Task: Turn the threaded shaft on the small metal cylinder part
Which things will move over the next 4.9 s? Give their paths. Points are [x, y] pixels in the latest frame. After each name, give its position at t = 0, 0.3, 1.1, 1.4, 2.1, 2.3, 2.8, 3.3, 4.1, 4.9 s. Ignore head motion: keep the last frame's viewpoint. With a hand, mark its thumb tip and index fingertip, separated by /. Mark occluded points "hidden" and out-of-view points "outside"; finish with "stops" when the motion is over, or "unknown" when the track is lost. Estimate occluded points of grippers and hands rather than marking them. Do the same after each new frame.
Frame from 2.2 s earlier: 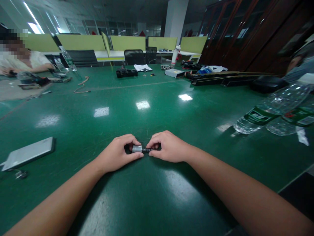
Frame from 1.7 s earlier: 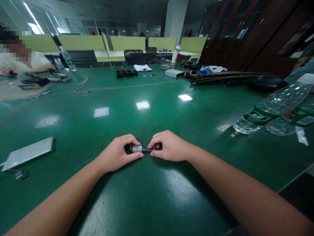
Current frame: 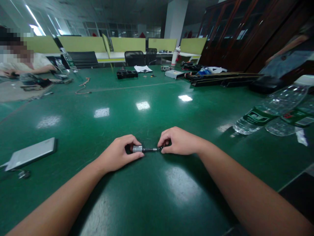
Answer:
black coil spring: [161, 148] [158, 150] [150, 150] [150, 150] [151, 150] [152, 150] [153, 150] [157, 150] [160, 149] [150, 150]
right hand: [163, 152]/[158, 150] [160, 153]/[156, 150] [148, 154]/[145, 150] [148, 153]/[146, 151] [151, 154]/[149, 152] [152, 154]/[150, 152] [153, 154]/[151, 151] [156, 154]/[154, 151] [159, 153]/[157, 150] [148, 153]/[145, 151]

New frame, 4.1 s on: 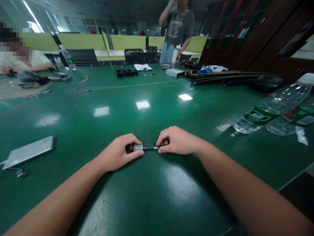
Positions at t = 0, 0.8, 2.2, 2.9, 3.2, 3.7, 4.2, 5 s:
black coil spring: [159, 148] [149, 149] [149, 150] [154, 149] [155, 149] [157, 149] [160, 148] [153, 146]
right hand: [159, 152]/[156, 149] [148, 152]/[145, 149] [151, 153]/[148, 151] [154, 153]/[152, 151] [155, 153]/[152, 151] [156, 153]/[154, 151] [160, 153]/[158, 151] [153, 150]/[150, 148]

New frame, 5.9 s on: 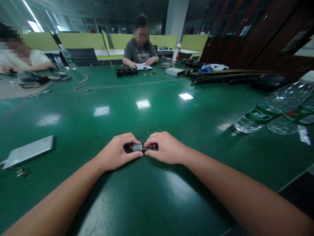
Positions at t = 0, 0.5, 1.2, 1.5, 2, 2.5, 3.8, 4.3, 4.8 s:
black coil spring: [148, 149] [148, 149] [151, 149] [152, 149] [153, 149] [155, 149] [149, 149] stops
right hand: [147, 153]/[144, 150] [149, 152]/[146, 150] [151, 153]/[149, 151] [152, 153]/[150, 150] [152, 153]/[150, 151] [154, 153]/[152, 151] [151, 154]/[148, 150] [146, 152]/[143, 149] [148, 152]/[144, 149]

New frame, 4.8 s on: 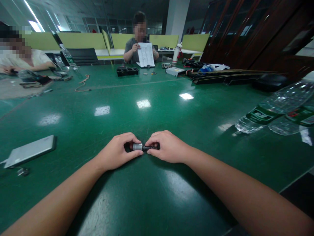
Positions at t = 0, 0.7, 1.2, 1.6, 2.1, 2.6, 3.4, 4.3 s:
black coil spring: [149, 147] [151, 148] [153, 148] [154, 148] [156, 147] [161, 146] [147, 149] [149, 148]
right hand: [149, 152]/[145, 149] [152, 152]/[148, 150] [154, 152]/[150, 150] [154, 152]/[151, 149] [156, 152]/[153, 149] [162, 150]/[158, 148] [147, 152]/[144, 149] [149, 151]/[145, 149]

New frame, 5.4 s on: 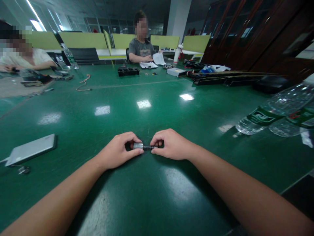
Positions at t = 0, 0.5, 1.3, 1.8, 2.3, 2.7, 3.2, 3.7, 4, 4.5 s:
black coil spring: [154, 147] [156, 147] [162, 147] [148, 148] [149, 148] [150, 148] [152, 148] [155, 148] [156, 148] [158, 148]
right hand: [153, 152]/[152, 149] [155, 152]/[153, 149] [162, 151]/[160, 149] [149, 153]/[144, 148] [148, 152]/[144, 149] [150, 152]/[147, 150] [152, 152]/[150, 150] [154, 152]/[152, 150] [155, 152]/[153, 150] [158, 153]/[155, 150]

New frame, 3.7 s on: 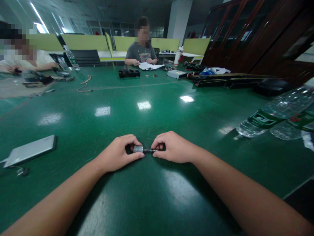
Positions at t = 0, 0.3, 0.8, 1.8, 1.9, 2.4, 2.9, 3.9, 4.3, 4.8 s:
black coil spring: [156, 151] [156, 151] [159, 151] [148, 151] [149, 150] [149, 150] [150, 150] [155, 151] [157, 151] [164, 148]
right hand: [155, 155]/[152, 153] [156, 155]/[153, 153] [158, 155]/[155, 153] [148, 154]/[144, 151] [147, 154]/[144, 151] [148, 154]/[145, 152] [150, 154]/[147, 152] [155, 155]/[153, 152] [157, 154]/[154, 152] [164, 152]/[161, 151]

